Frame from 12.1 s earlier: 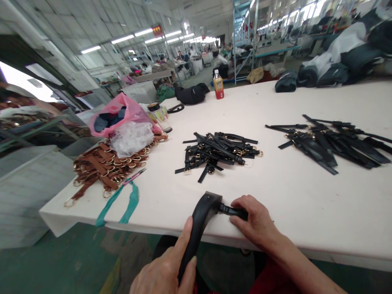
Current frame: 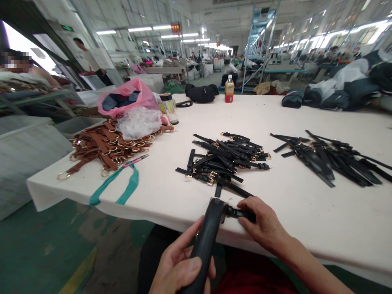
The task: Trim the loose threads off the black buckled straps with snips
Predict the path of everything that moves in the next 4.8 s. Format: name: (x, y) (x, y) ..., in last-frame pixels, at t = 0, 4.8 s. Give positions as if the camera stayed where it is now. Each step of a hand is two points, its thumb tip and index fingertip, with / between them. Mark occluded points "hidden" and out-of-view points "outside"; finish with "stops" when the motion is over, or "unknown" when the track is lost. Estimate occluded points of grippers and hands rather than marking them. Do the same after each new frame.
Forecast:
black electric thread trimmer: (207, 239) (216, 236)
left hand: (201, 255)/(203, 217) (214, 253)/(211, 215)

